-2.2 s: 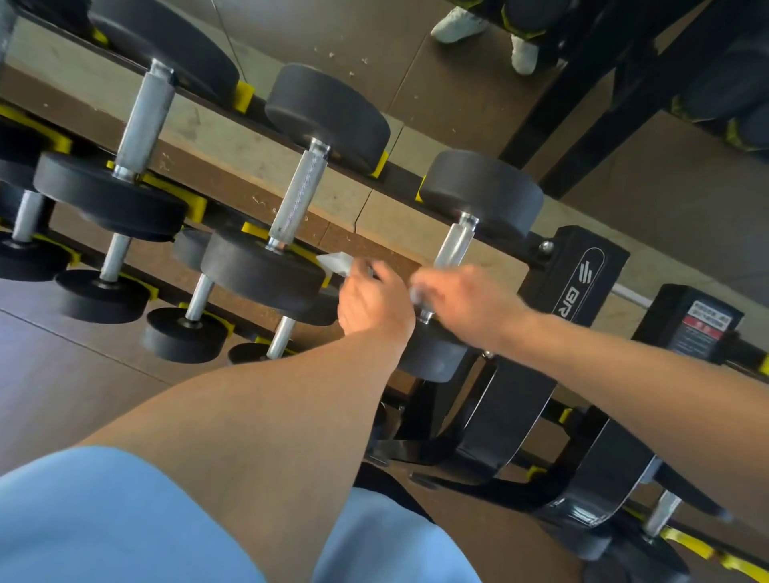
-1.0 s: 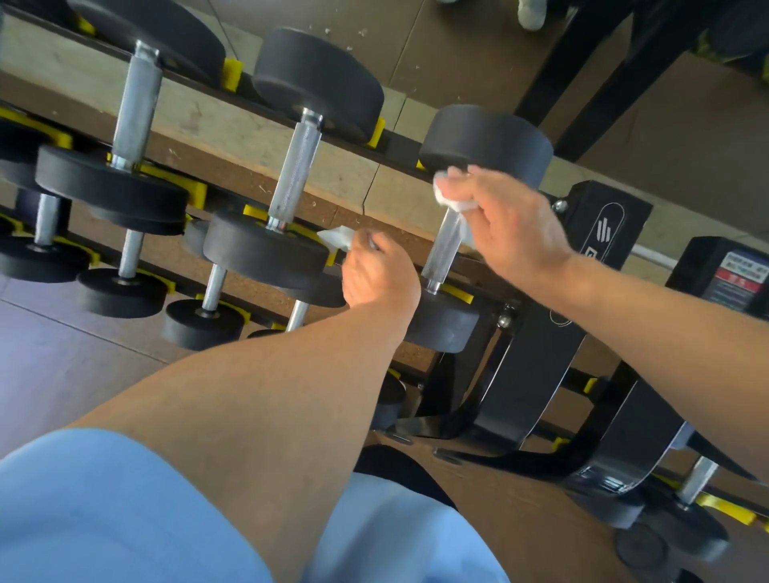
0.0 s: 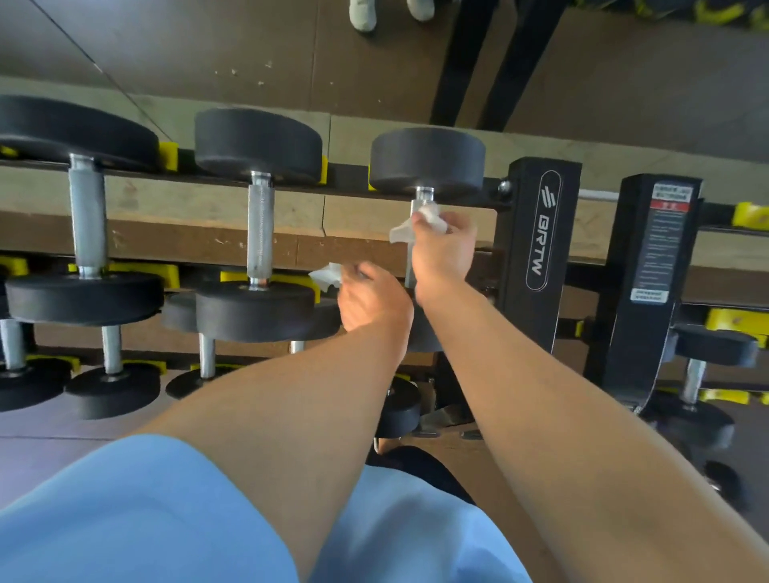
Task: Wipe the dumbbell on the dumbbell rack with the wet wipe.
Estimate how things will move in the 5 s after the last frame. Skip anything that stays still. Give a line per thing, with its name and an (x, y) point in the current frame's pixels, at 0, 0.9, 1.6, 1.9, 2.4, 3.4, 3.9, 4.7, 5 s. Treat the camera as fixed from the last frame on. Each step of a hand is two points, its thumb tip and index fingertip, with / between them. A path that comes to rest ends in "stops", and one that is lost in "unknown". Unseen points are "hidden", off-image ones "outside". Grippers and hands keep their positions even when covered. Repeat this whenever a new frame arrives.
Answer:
white wet wipe: (419, 224) (451, 205) (420, 248) (423, 231) (414, 207) (391, 359) (453, 544) outside outside
crumpled white wet wipe: (327, 275) (334, 274) (334, 275) (335, 274) (335, 274) (327, 324) (452, 578) outside outside
left hand: (353, 268)/(369, 273) (359, 261)/(366, 263) (362, 263)/(376, 266) (363, 264)/(377, 266) (363, 263)/(373, 265) (374, 306)/(385, 310) (446, 503)/(457, 490) outside outside
right hand: (418, 209)/(437, 212) (456, 207)/(459, 212) (431, 256)/(436, 275) (438, 215)/(418, 205) (438, 208)/(418, 197) (389, 372)/(389, 367) (505, 530)/(490, 527) outside/(492, 570) outside

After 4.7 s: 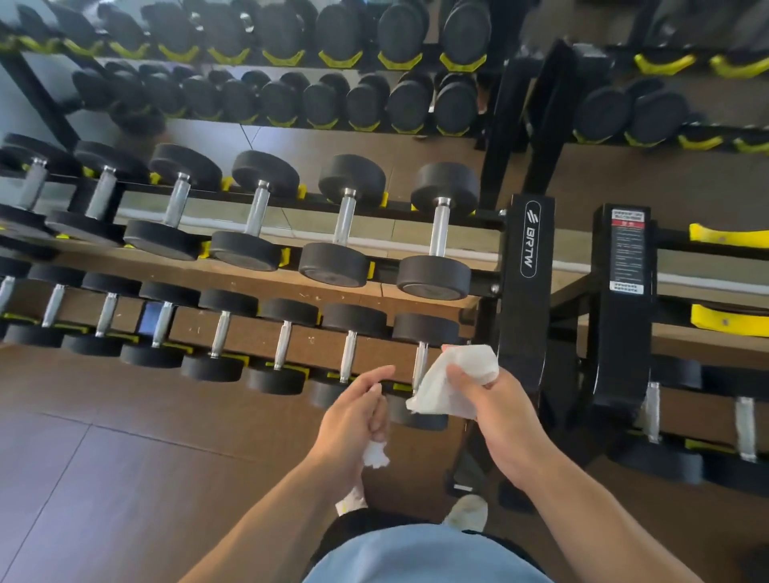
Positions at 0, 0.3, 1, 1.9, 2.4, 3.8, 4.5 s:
white wet wipe: (454, 379) (406, 405) (387, 408) (394, 408) (382, 406) (429, 355) (424, 351)
crumpled white wet wipe: (376, 454) (340, 457) (337, 454) (358, 467) (350, 454) hidden hidden
left hand: (376, 384)/(393, 368) (380, 373)/(393, 374) (352, 378)/(368, 378) (372, 379)/(392, 396) (369, 369)/(389, 388) (403, 378)/(407, 386) (406, 375)/(404, 383)
right hand: (449, 362)/(458, 350) (391, 382)/(406, 363) (419, 389)/(414, 378) (406, 371)/(410, 364) (401, 378)/(412, 360) (429, 352)/(427, 356) (414, 344)/(420, 354)

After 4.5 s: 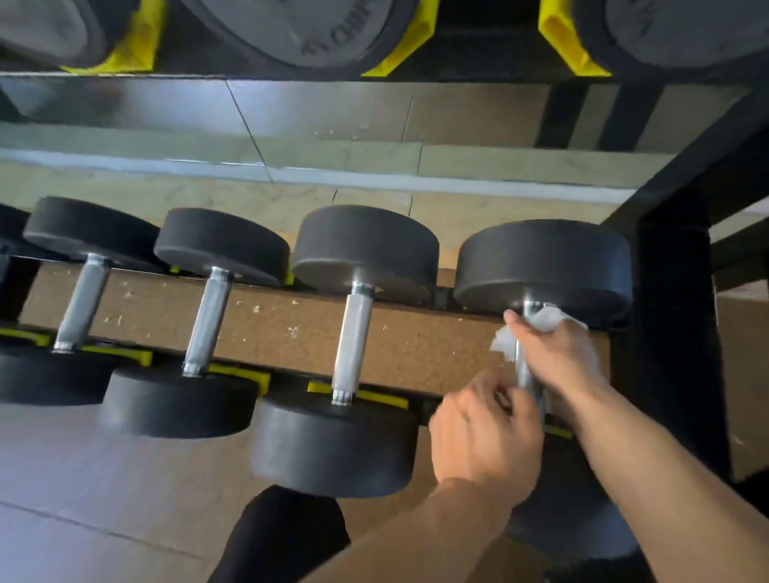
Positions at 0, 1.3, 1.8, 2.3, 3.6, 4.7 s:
white wet wipe: (532, 327) (520, 393) (574, 333) (525, 330) (527, 346) (409, 405)
left hand: (514, 383)/(510, 407) (458, 382)/(471, 371) (461, 383)/(474, 375) (470, 379)/(477, 373) (474, 375)/(476, 371) (366, 364)/(356, 378)
right hand: (508, 310)/(518, 335) (515, 400)/(548, 423) (562, 317)/(564, 325) (544, 313)/(542, 327) (551, 366)/(555, 372) (441, 421)/(431, 403)

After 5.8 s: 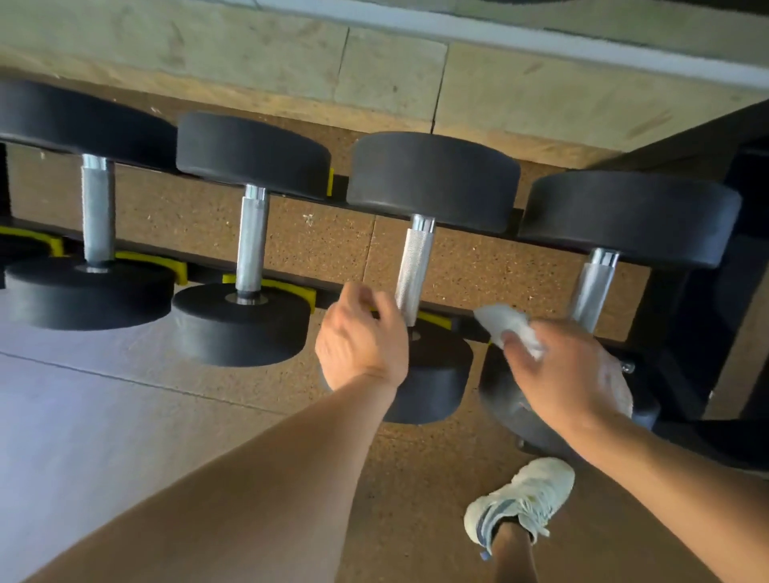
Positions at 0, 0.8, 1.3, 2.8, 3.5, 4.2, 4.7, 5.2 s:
white wet wipe: (508, 327) (409, 229) (415, 231) (411, 232) (414, 255) (415, 253) (405, 291) (419, 328)
left hand: (368, 288)/(377, 301) (353, 297)/(362, 302) (360, 296)/(368, 303) (371, 297)/(376, 304) stops
right hand: (507, 333)/(529, 357) (406, 217)/(412, 232) (426, 221)/(419, 234) (402, 227)/(417, 233) (405, 246)/(412, 263) (405, 256)/(413, 268) (392, 307)/(403, 297) (429, 335)/(423, 336)

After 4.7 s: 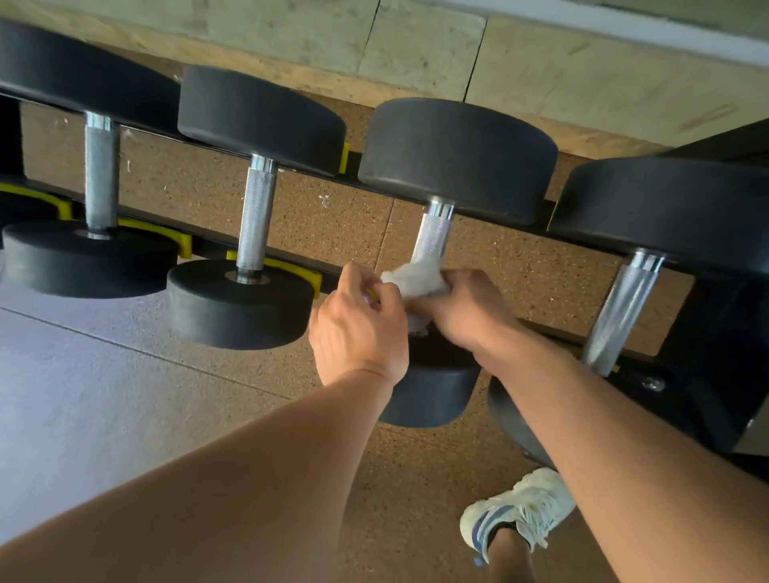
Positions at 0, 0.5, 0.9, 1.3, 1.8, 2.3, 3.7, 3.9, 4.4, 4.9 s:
white wet wipe: (416, 281) (427, 324) (418, 272) (432, 326) (374, 288) (370, 290) (248, 169) (262, 171) (217, 197) (173, 207)
left hand: (376, 282)/(381, 288) (374, 283)/(379, 289) (352, 280)/(359, 269) (354, 283)/(364, 272) (256, 364)/(259, 370) (178, 236)/(183, 243) (135, 226)/(110, 233) (133, 229)/(104, 238) (132, 232)/(100, 244) (120, 221)/(103, 238)
right hand: (400, 297)/(413, 288) (438, 332)/(431, 332) (420, 319)/(393, 332) (450, 319)/(426, 306) (377, 294)/(385, 271) (373, 296)/(385, 282) (226, 164)/(248, 169) (241, 161)/(280, 168) (228, 201)/(225, 184) (187, 216)/(178, 210)

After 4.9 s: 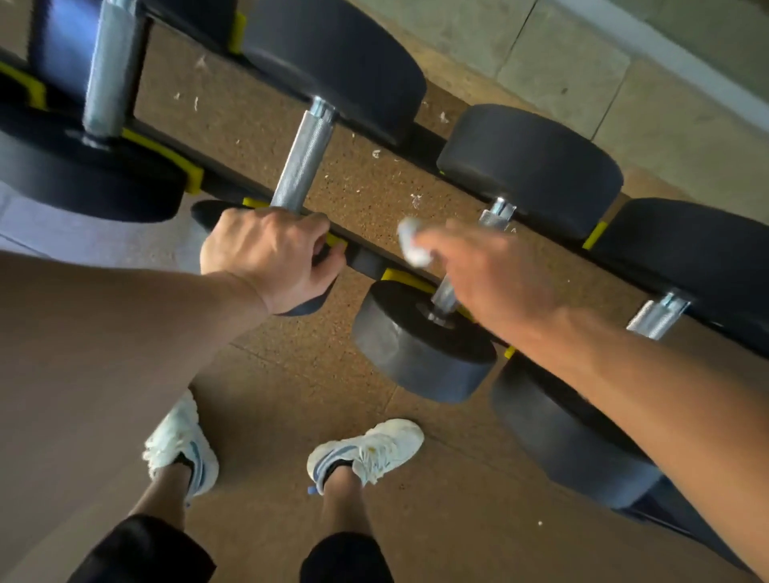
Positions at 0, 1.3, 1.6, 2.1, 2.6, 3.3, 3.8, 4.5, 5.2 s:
white wet wipe: (413, 242) (515, 234) (471, 300) (362, 271) (376, 258) (365, 175) (329, 133) (305, 155) (279, 153)
left hand: (339, 240)/(307, 250) (336, 239)/(305, 251) (335, 238)/(302, 252) (330, 241)/(303, 256) (344, 245)/(318, 252) (235, 177)/(223, 205) (229, 168)/(238, 188) (264, 167)/(276, 153) (262, 158)/(272, 152)
right hand: (436, 259)/(412, 244) (520, 229)/(513, 224) (472, 317)/(468, 329) (388, 259)/(380, 246) (395, 261)/(399, 251) (391, 153)/(374, 187) (300, 113)/(316, 129) (307, 132)/(316, 145) (291, 160)/(264, 148)

